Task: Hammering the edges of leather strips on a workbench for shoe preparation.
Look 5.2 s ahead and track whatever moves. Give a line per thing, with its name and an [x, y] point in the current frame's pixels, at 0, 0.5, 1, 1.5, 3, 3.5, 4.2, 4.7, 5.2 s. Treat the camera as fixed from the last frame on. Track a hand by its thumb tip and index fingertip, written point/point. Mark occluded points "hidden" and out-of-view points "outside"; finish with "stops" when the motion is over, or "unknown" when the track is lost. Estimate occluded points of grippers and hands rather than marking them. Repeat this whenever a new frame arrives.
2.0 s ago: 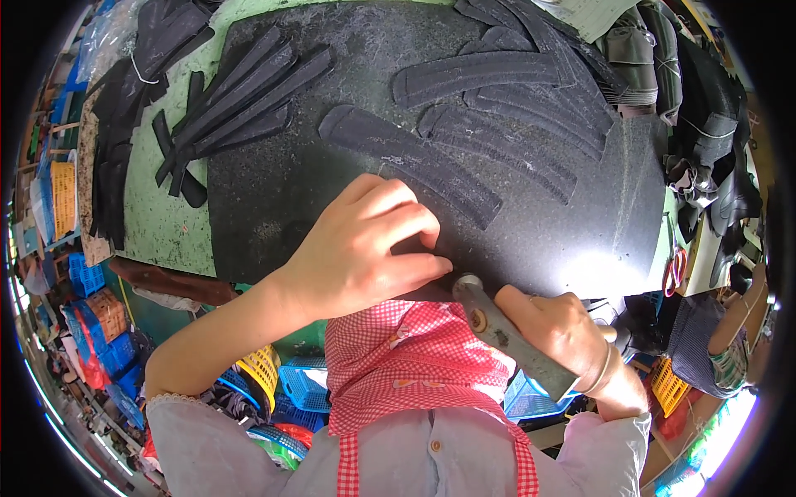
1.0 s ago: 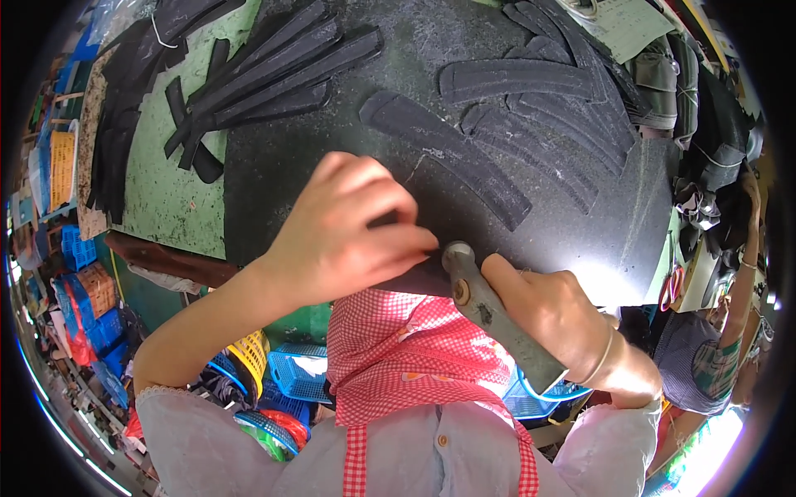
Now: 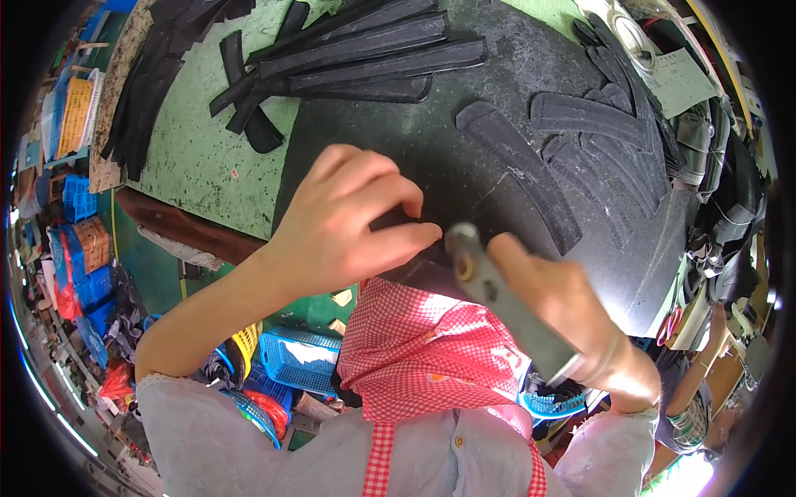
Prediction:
metal hammer: [510, 306] [498, 285] [476, 262] [457, 253] [437, 276] [595, 277] [595, 320] [571, 337] [568, 328]
black leather strip: [404, 236] [393, 237] [391, 240] [396, 242] [467, 255] [404, 211] [428, 229] [430, 230] [428, 239]
left hand: [397, 241]/[423, 231] [376, 233]/[391, 220] [366, 235]/[376, 221] [368, 239]/[371, 231] [448, 321]/[442, 280] [441, 236]/[463, 204] [471, 256]/[498, 243] [473, 265]/[501, 249] [471, 257]/[496, 242]
right hand: [484, 283]/[497, 265] [459, 269]/[463, 243] [443, 255]/[445, 230] [430, 255]/[431, 220] [407, 263]/[418, 241] [555, 285]/[569, 273] [554, 309]/[577, 302] [546, 323]/[560, 310] [548, 324]/[556, 301]

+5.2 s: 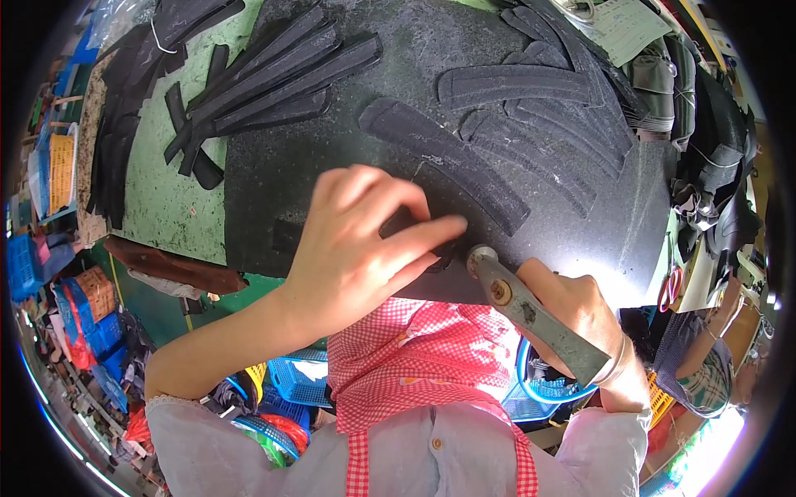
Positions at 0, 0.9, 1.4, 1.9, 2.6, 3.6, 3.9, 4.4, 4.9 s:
metal hammer: [535, 316] [483, 338] [542, 287] [521, 276] [444, 299] [370, 275] [350, 265] [552, 176] [552, 334]
black leather strip: [368, 244] [369, 247] [360, 246] [353, 239] [318, 227] [268, 220] [287, 235] [274, 145] [285, 134]
black leather strip: [450, 155] [450, 155] [450, 155] [450, 155] [450, 155] [450, 155] [450, 155] [450, 159] [419, 247]
left hand: [418, 254]/[438, 235] [415, 261]/[437, 244] [407, 269]/[439, 249] [383, 258]/[396, 248] [343, 254]/[356, 235] [292, 238]/[289, 219] [296, 257]/[289, 242] [290, 186]/[312, 164] [426, 277]/[455, 251]
right hand: [511, 314]/[516, 288] [467, 318]/[476, 301] [508, 281]/[511, 260] [484, 288]/[492, 263] [430, 288]/[434, 261] [355, 271]/[354, 241] [343, 262]/[330, 225] [499, 195]/[496, 161] [525, 329]/[533, 314]

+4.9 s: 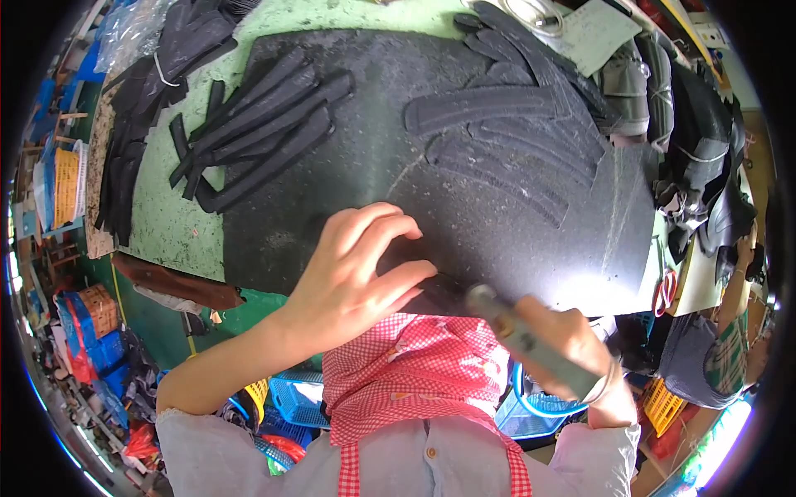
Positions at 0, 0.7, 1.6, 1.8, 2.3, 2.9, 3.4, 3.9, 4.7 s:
metal hammer: [531, 342] [499, 353] [497, 355] [498, 354] [513, 343] [473, 331] [451, 314] [434, 298] [431, 280]
black leather strip: [400, 263] [388, 269] [389, 273] [391, 269] [382, 268] [370, 251] [348, 247] [332, 248] [328, 252]
left hand: [408, 291]/[432, 265] [424, 293]/[447, 279] [419, 291]/[441, 277] [418, 288]/[443, 279] [417, 288]/[439, 278] [381, 274]/[395, 260] [357, 268]/[365, 254] [339, 266]/[344, 252] [324, 262]/[331, 250]
right hand: [504, 338]/[511, 322] [482, 342]/[490, 329] [484, 340]/[490, 328] [484, 340]/[491, 327] [490, 328]/[503, 313] [461, 319]/[468, 296] [433, 310]/[440, 282] [408, 300]/[412, 270] [399, 286]/[404, 260]

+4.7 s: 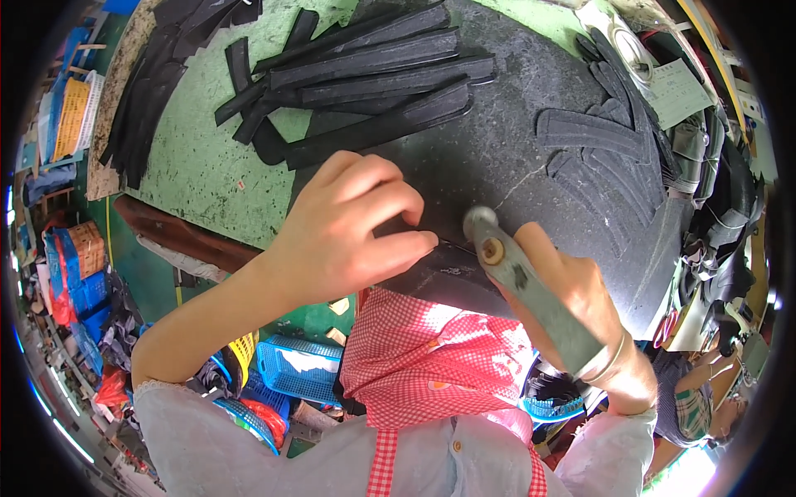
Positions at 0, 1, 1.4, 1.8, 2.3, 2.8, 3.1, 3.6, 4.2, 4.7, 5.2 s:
metal hammer: [532, 291] [479, 282] [499, 277] [481, 286] [461, 293] [458, 269] [608, 283] [553, 349] [603, 340] [576, 329] [560, 321]
black leather strip: [408, 236] [402, 245] [417, 259] [416, 263] [438, 275] [475, 280] [439, 232] [461, 246] [463, 246] [459, 243] [445, 226]
left hand: [404, 247]/[425, 238] [378, 243]/[386, 226] [386, 256]/[393, 245] [378, 257]/[388, 247] [378, 270]/[382, 260] [464, 331]/[467, 284] [469, 272]/[491, 242] [489, 284]/[521, 271] [490, 283]/[519, 279] [481, 275]/[505, 268] [455, 263]/[483, 253]
right hand: [497, 290]/[509, 266] [450, 281]/[454, 249] [453, 271]/[458, 239] [449, 283]/[451, 244] [445, 286]/[447, 254] [451, 273]/[451, 245] [568, 294]/[572, 277] [535, 347]/[547, 325] [566, 331]/[586, 321] [554, 324]/[567, 302] [538, 315]/[547, 293]

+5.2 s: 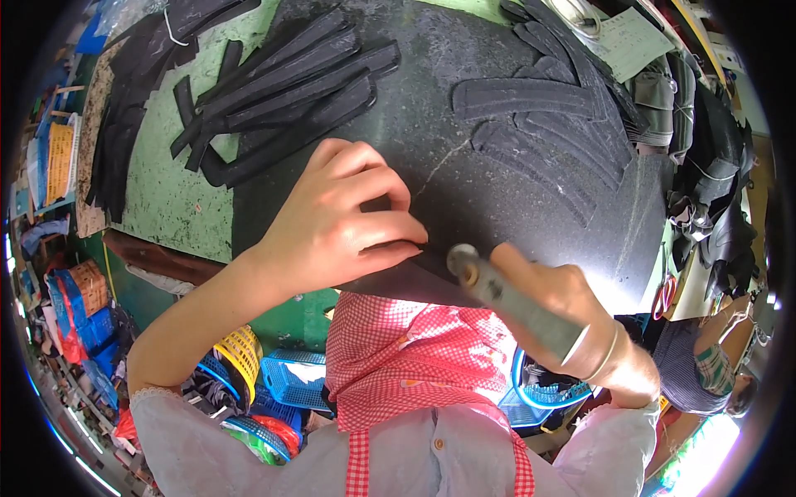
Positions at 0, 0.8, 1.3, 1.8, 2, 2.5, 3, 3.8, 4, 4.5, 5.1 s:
metal hammer: [516, 304] [467, 271] [426, 248] [406, 222] [418, 184] [604, 199] [582, 193] [531, 339] [530, 342] [581, 323] [548, 319]
black leather strip: [379, 221] [328, 205] [331, 215] [387, 245] [385, 221] [296, 120] [286, 127] stops
black leather strip: [539, 164] [539, 164] [539, 164] [539, 164] [539, 164] [539, 164] [531, 162] [449, 254] [438, 255] [437, 249] [433, 244]
left hand: [397, 257]/[419, 243] [339, 231]/[352, 215] [318, 220]/[319, 202] [378, 317]/[402, 279] [360, 245]/[378, 229] [468, 154]/[469, 146] [446, 334]/[431, 331] [455, 284]/[494, 258] [462, 269]/[484, 255] [462, 268]/[486, 261] [450, 264]/[472, 255]
right hand: [490, 301]/[497, 276] [436, 281]/[439, 244] [399, 266]/[395, 222] [356, 240]/[353, 222] [385, 201]/[392, 181] [567, 204]/[584, 184] [560, 199]/[583, 182] [521, 332]/[530, 319] [518, 333]/[527, 318] [546, 315]/[567, 299] [529, 312]/[541, 292]

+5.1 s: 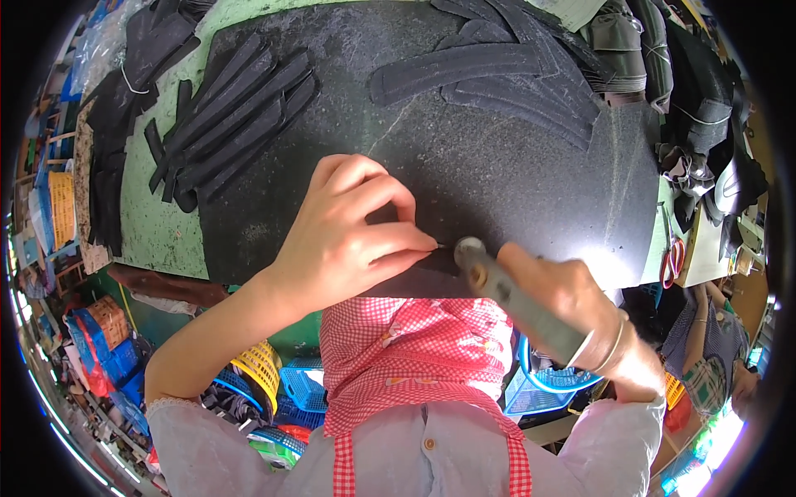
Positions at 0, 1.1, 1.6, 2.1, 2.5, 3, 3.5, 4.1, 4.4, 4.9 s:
metal hammer: [520, 302] [465, 276] [427, 262] [387, 283] [389, 251] [360, 261] [373, 257] [351, 251] [347, 258] [353, 278]
black leather strip: [378, 236] [333, 239] [317, 243] [311, 245] [307, 252] [310, 258] [314, 262] [318, 262] [327, 267] [377, 267]
left hand: [409, 254]/[426, 242] [347, 248]/[359, 236] [321, 252]/[325, 236] [308, 247]/[305, 236] [302, 251]/[295, 239] [305, 260]/[298, 256] [309, 264]/[299, 257] [308, 270]/[297, 263] [310, 274]/[300, 268] [410, 326]/[387, 284]
right hand: [497, 296]/[508, 273] [430, 270]/[438, 250] [394, 268]/[398, 243] [373, 279]/[367, 246] [361, 271]/[355, 237] [339, 260]/[336, 237] [340, 268]/[337, 235] [332, 261]/[322, 226] [328, 271]/[323, 244] [328, 272]/[326, 249]

